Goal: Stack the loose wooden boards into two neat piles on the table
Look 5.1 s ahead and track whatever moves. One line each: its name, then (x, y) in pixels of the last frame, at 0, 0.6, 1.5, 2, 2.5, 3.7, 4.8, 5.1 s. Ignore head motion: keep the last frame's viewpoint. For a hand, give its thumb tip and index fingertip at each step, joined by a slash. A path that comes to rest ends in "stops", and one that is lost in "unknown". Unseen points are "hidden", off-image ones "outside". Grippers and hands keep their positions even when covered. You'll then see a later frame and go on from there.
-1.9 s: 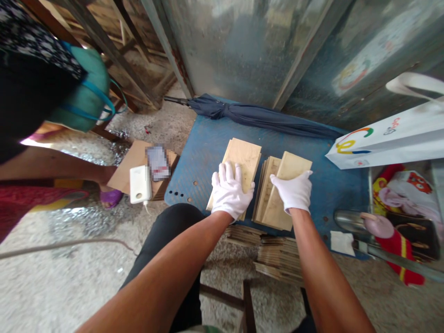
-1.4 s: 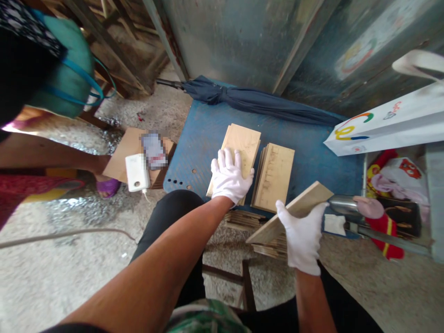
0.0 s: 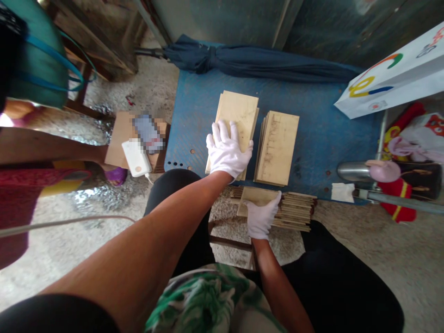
light wooden board: (257, 202) (257, 203) (249, 205) (249, 210) hidden (252, 208) hidden hidden
right hand: (246, 199)/(281, 194) (250, 199)/(264, 194) (254, 208)/(256, 207) (251, 215)/(251, 211) unknown

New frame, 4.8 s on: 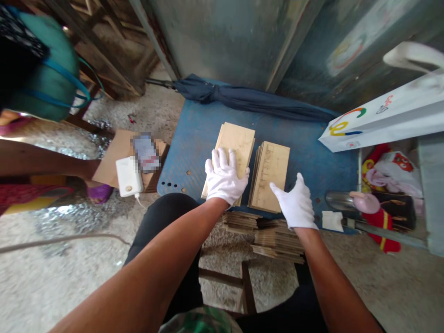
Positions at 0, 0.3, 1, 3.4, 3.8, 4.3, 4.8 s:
light wooden board with dark marks: (271, 177) (271, 177) (274, 178) hidden (275, 226) (243, 242) (243, 241)
right hand: (272, 184)/(300, 175) (255, 169)/(289, 162) (259, 175)/(290, 165) unknown

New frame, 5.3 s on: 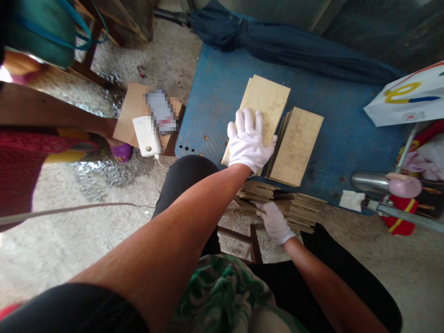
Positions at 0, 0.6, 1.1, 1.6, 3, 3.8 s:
light wooden board: (297, 146) (297, 146) (297, 146) (297, 146) hidden (325, 211)
right hand: (258, 211)/(257, 210) (261, 208)/(259, 205) (285, 154)/(311, 148) (273, 144)/(314, 135) unknown

